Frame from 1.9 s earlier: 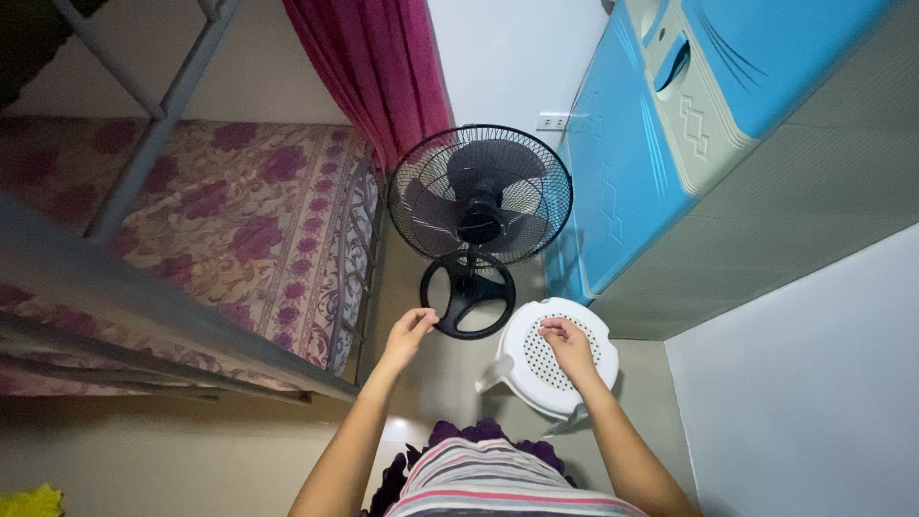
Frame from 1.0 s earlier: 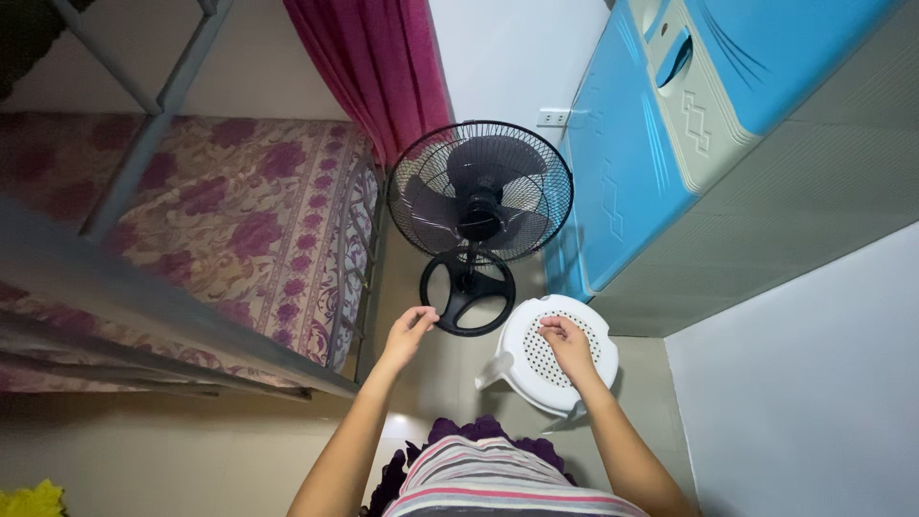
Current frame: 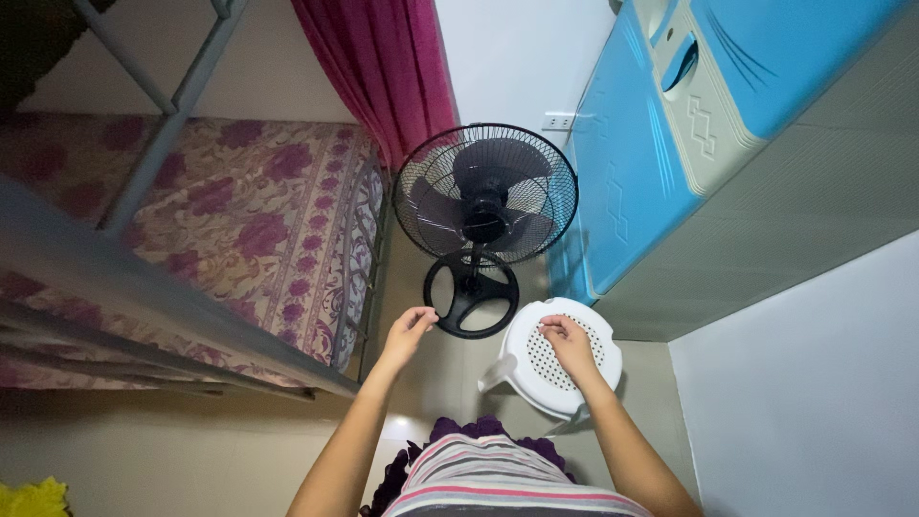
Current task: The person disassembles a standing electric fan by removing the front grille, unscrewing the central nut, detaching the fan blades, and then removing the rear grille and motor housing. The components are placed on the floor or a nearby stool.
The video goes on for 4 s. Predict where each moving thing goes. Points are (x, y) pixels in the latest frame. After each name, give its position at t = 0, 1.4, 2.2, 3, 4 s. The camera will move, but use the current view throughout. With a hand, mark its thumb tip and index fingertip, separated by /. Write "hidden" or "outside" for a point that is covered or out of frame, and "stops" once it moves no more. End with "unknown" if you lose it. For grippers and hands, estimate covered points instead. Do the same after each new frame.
black wire front fan grille: (485, 208) (485, 208) (485, 208) (469, 142) (451, 147)
black standing fan with rear grille: (484, 213) (484, 213) (484, 213) (471, 153) (455, 154)
left hand: (432, 317)/(434, 314) (407, 323)/(412, 321) (449, 240)/(448, 242) (461, 157)/(442, 113) (393, 175)/(399, 180)
right hand: (545, 331)/(541, 323) (514, 311)/(512, 302) (529, 271)/(529, 264) (461, 120)/(463, 116) (461, 126)/(464, 126)

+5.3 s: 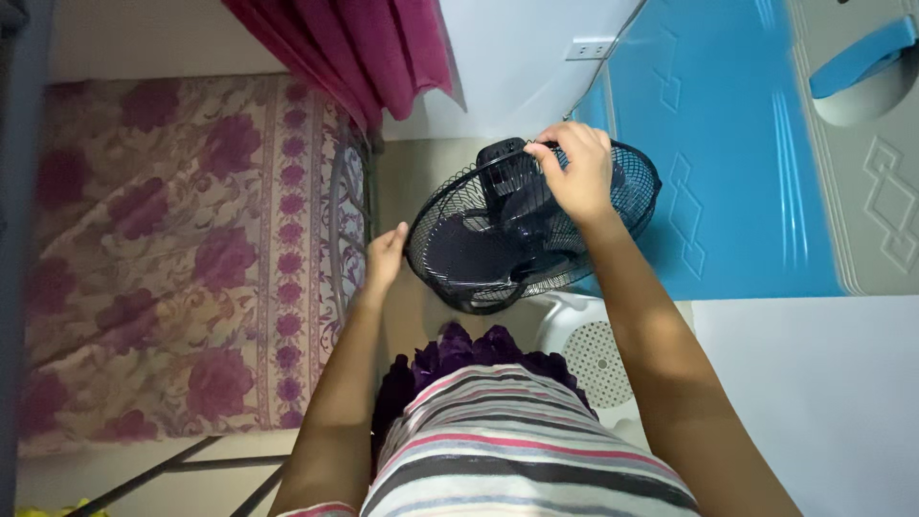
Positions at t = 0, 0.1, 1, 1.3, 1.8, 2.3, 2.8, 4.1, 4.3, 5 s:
black wire front fan grille: (533, 241) (532, 240) (542, 234) (587, 241) (585, 222) (569, 225) (557, 220) (583, 229) (581, 227) (525, 218)
black standing fan with rear grille: (524, 215) (523, 215) (529, 212) (557, 220) (528, 196) (521, 196) (516, 191) (508, 202) (506, 204) (522, 210)
left hand: (401, 226)/(406, 241) (403, 227)/(406, 244) (402, 206)/(397, 211) (576, 201)/(581, 181) (651, 220)/(659, 171) (649, 216)/(661, 174) (650, 217)/(663, 175) (645, 223)/(653, 179) (647, 218)/(656, 176) (426, 239)/(388, 230)
right hand: (529, 149)/(542, 144) (526, 148)/(540, 145) (534, 151)/(550, 146) (595, 149)/(598, 139) (694, 189)/(683, 200) (679, 185)/(673, 180) (667, 186)/(659, 176) (672, 221)/(646, 224) (628, 262)/(597, 265) (611, 258)/(568, 252)

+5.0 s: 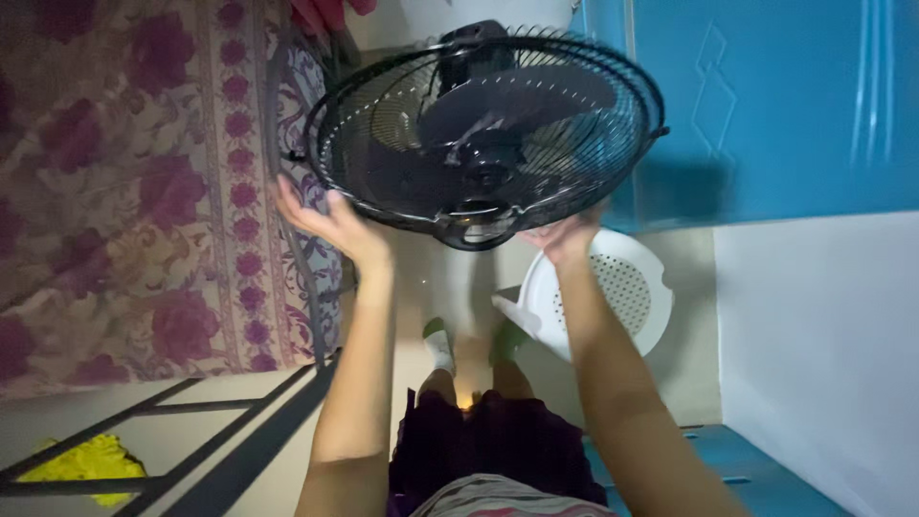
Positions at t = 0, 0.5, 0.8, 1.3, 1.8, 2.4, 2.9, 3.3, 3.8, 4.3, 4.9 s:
black wire front fan grille: (484, 151) (489, 139) (492, 166) (513, 318) (535, 353) (556, 356) (549, 338) (551, 344) (594, 352) (604, 336) (604, 336)
dark plastic fan blades: (485, 141) (485, 141) (485, 141) (485, 141) (485, 141) (485, 141) (485, 141) (485, 141) (485, 141) (485, 141) (493, 233)
left hand: (335, 193)/(285, 183) (324, 174)/(309, 157) (309, 195)/(313, 175) (377, 262)/(408, 283) (428, 308)/(444, 311) (483, 324)/(478, 318) (473, 321)/(475, 314) (479, 324)/(477, 312) (510, 339)/(489, 312) (489, 296)/(476, 270) (481, 235)/(477, 208)
right hand: (605, 195)/(554, 185) (597, 188)/(551, 177) (612, 212)/(556, 201) (667, 285)/(624, 258) (699, 374)/(652, 347) (654, 409)/(654, 397) (641, 380)/(655, 369) (631, 379)/(653, 379) (607, 341)/(628, 322) (521, 276)/(530, 264) (510, 244)/(502, 252)

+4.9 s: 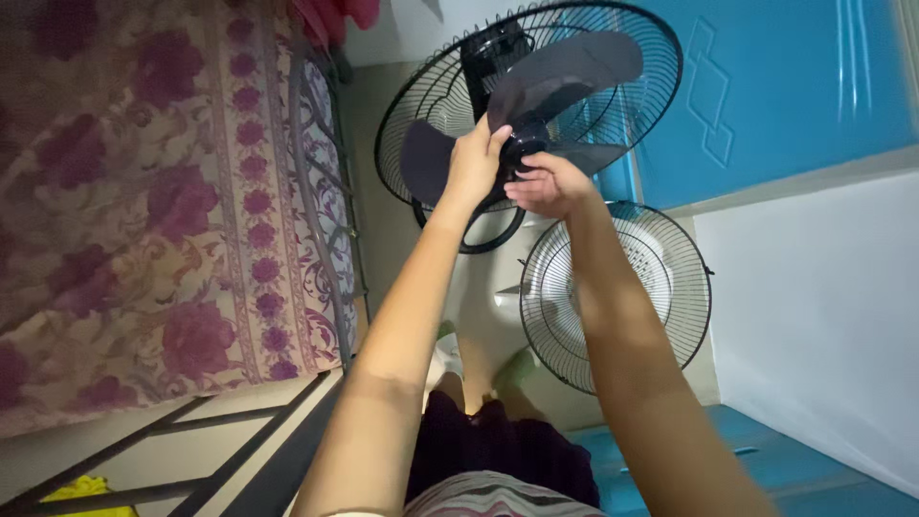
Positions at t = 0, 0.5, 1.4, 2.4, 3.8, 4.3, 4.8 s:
dark plastic fan blades: (517, 129) (526, 122) (518, 93) (510, 107) stops
black central blade nut: (527, 154) (526, 149) (521, 124) (528, 115) (527, 126) (522, 138) (525, 141)
left hand: (506, 130)/(501, 109) (513, 117)/(505, 109) (492, 102)/(484, 123) (474, 120)/(481, 133) (472, 125)/(473, 151) stops
right hand: (527, 158)/(516, 175) (510, 156)/(516, 171) (512, 123)/(506, 139) (508, 125)/(540, 100) (505, 137)/(541, 126) (536, 133)/(516, 160) (536, 130)/(515, 152)

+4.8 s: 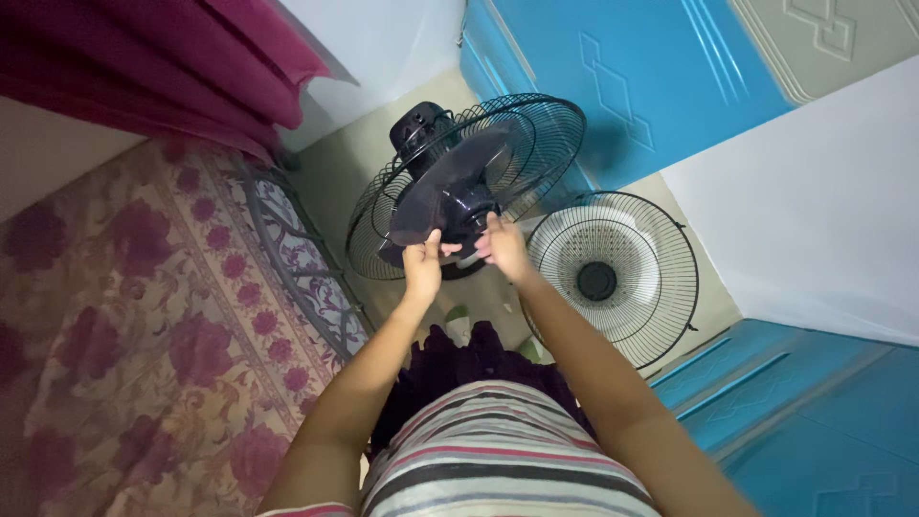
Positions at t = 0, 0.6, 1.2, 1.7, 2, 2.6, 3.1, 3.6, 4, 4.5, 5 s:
left hand: (436, 230)/(449, 247) (437, 230)/(452, 247) (437, 231)/(451, 242) (438, 231)/(452, 247) (439, 231)/(454, 247) (464, 197)/(432, 144) (456, 179)/(450, 116) stops
right hand: (489, 209)/(479, 230) (474, 224)/(494, 217) (465, 242)/(496, 210) (475, 214)/(489, 226) (472, 230)/(505, 213) (475, 230)/(502, 212) (478, 222)/(497, 221) (475, 231)/(502, 213) (482, 215)/(508, 212) (494, 215)/(487, 236) (478, 225)/(485, 236)

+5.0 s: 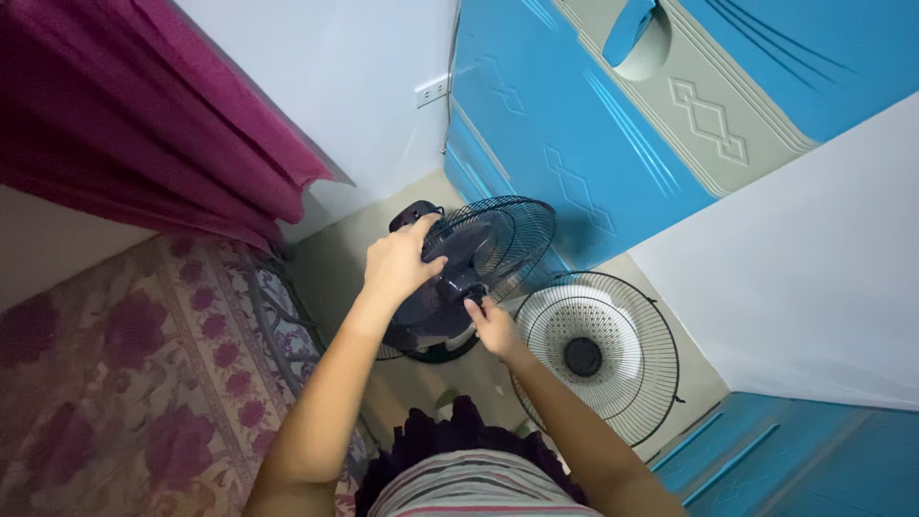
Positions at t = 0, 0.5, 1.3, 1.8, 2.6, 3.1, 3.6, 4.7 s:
right hand: (467, 303)/(474, 313) (469, 310)/(483, 293) (476, 309)/(478, 295) (473, 312)/(487, 301) (476, 298)/(461, 319) (462, 307)/(485, 292) stops

